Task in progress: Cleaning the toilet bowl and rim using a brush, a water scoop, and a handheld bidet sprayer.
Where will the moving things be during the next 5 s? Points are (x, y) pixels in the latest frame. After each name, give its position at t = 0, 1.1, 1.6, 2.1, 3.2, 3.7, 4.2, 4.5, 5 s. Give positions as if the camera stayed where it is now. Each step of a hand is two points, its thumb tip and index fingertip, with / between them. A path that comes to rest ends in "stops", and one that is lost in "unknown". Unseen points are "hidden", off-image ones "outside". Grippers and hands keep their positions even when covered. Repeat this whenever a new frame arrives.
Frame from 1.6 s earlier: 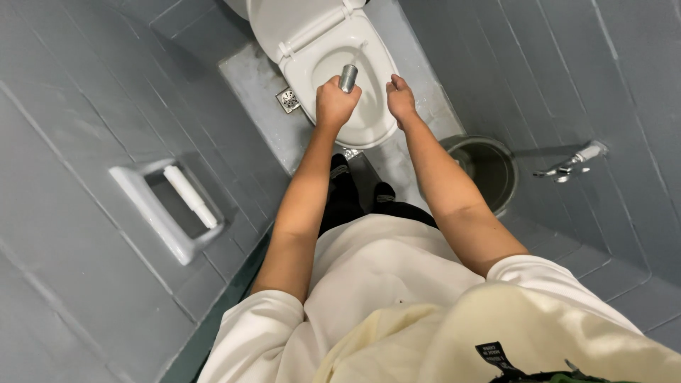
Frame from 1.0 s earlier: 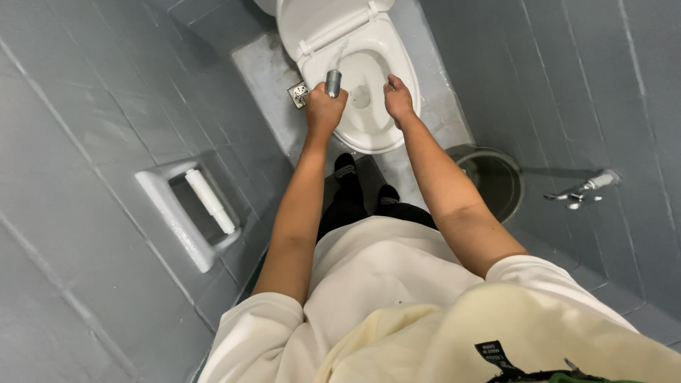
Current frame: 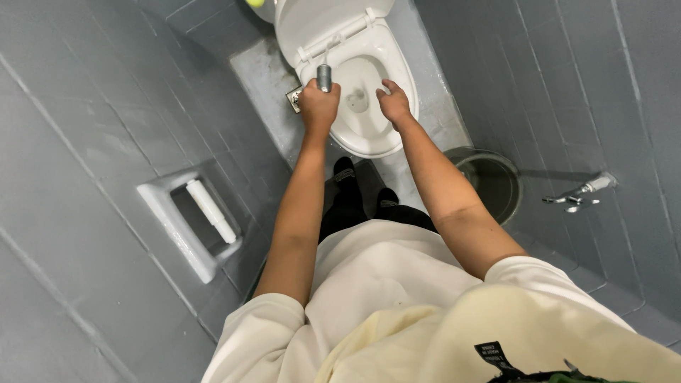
chrome handheld bidet sprayer: (323, 80) (293, 124) (297, 135) (321, 139) (344, 102) (316, 92) (294, 96) (291, 118) (298, 139)
left hand: (333, 86)/(326, 92) (303, 128)/(299, 133) (305, 139)/(301, 145) (327, 146)/(320, 149) (348, 113)/(343, 113) (323, 101)/(316, 102) (302, 104)/(296, 108) (300, 122)/(295, 126) (304, 147)/(300, 151)
right hand: (377, 90)/(383, 82) (351, 104)/(357, 96) (350, 109)/(356, 101) (355, 112)/(361, 104) (366, 81)/(358, 76) (339, 65)/(329, 60) (332, 64)/(323, 60) (332, 78)/(322, 73) (333, 89)/(323, 89)

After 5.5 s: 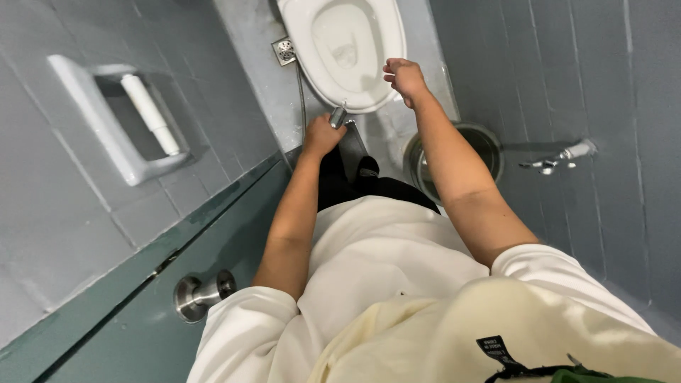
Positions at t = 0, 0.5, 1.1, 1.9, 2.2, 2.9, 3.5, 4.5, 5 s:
chrome handheld bidet sprayer: (337, 119) (375, 103) (388, 61) outside outside outside outside outside outside
left hand: (342, 128)/(333, 127) (375, 115)/(369, 114) (388, 75)/(383, 76) outside/(323, 13) outside outside outside (360, 4)/(350, 7) outside/(281, 3)
right hand: (394, 64)/(386, 63) (415, 71)/(406, 69) (426, 55)/(417, 47) (383, 10)/(374, 5) outside outside (398, 3)/(393, 4) (395, 4)/(390, 4) (364, 8)/(360, 10)

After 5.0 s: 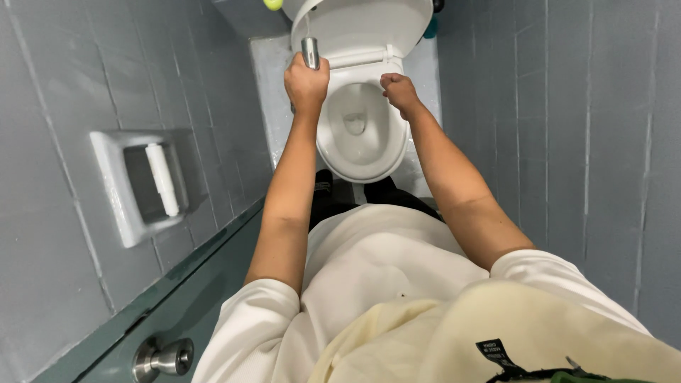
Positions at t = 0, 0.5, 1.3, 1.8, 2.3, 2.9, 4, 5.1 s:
chrome handheld bidet sprayer: (310, 55) (303, 76) (363, 49) (324, 63) (369, 64) (350, 73) (285, 94) (288, 114)
left hand: (319, 60)/(313, 69) (313, 80)/(307, 86) (370, 56)/(359, 60) (333, 68)/(325, 74) (372, 71)/(364, 73) (353, 80)/(349, 79) (294, 102)/(290, 106) (298, 121)/(291, 122)
right hand: (384, 81)/(379, 82) (372, 89)/(372, 88) (395, 95)/(391, 96) (384, 98)/(379, 98) (390, 99)/(387, 98) (375, 91)/(373, 86) (342, 96)/(342, 82) (352, 114)/(351, 101)

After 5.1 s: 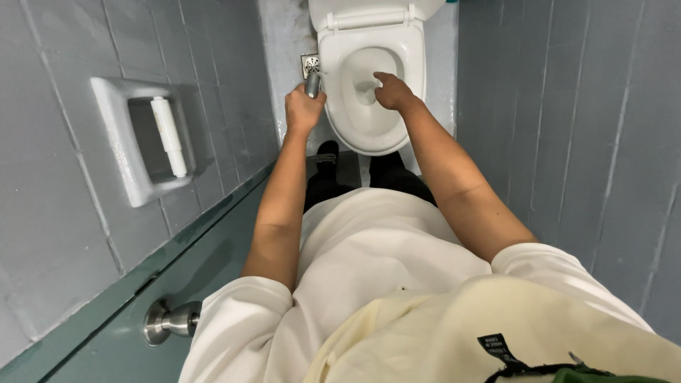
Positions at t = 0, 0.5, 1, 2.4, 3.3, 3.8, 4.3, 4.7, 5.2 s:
chrome handheld bidet sprayer: (312, 85) (364, 72) (412, 105) (371, 125) (383, 56) (395, 42) (400, 74) (410, 119) (411, 132)
white toilet lid: (372, 6) (372, 6) (372, 6) (372, 6) (420, 52) (426, 40) (452, 85) (449, 115) (434, 115)
left hand: (323, 93)/(315, 95) (368, 83)/(361, 83) (412, 117)/(405, 117) (377, 135)/(370, 136) (392, 67)/(385, 67) (400, 55)/(393, 57) (406, 87)/(396, 86) (414, 131)/(405, 128) (414, 145)/(404, 142)
right hand: (379, 89)/(378, 75) (412, 118)/(410, 101) (436, 150)/(437, 133) (429, 158)/(427, 146) (430, 65)/(431, 33) (439, 47)/(433, 9) (419, 90)/(412, 74) (410, 157)/(419, 123) (412, 164)/(412, 150)

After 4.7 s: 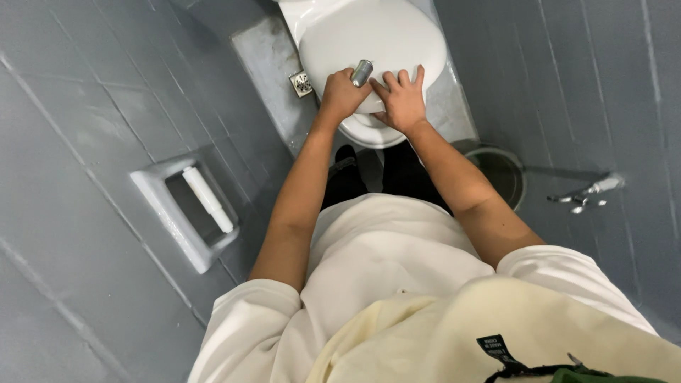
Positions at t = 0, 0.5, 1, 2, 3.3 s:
chrome handheld bidet sprayer: (361, 74) (369, 89) (375, 96) (311, 86) (294, 59)
white toilet lid: (372, 50) (374, 60) (345, 63) stops
left hand: (368, 85)/(360, 85) (375, 100)/(367, 101) (382, 108)/(371, 108) (318, 95)/(316, 98) (303, 68)/(301, 77)
right hand: (375, 114)/(373, 77) (388, 124)/(387, 111) (390, 80)/(379, 80) (399, 69)/(387, 76) (384, 73)/(373, 84)

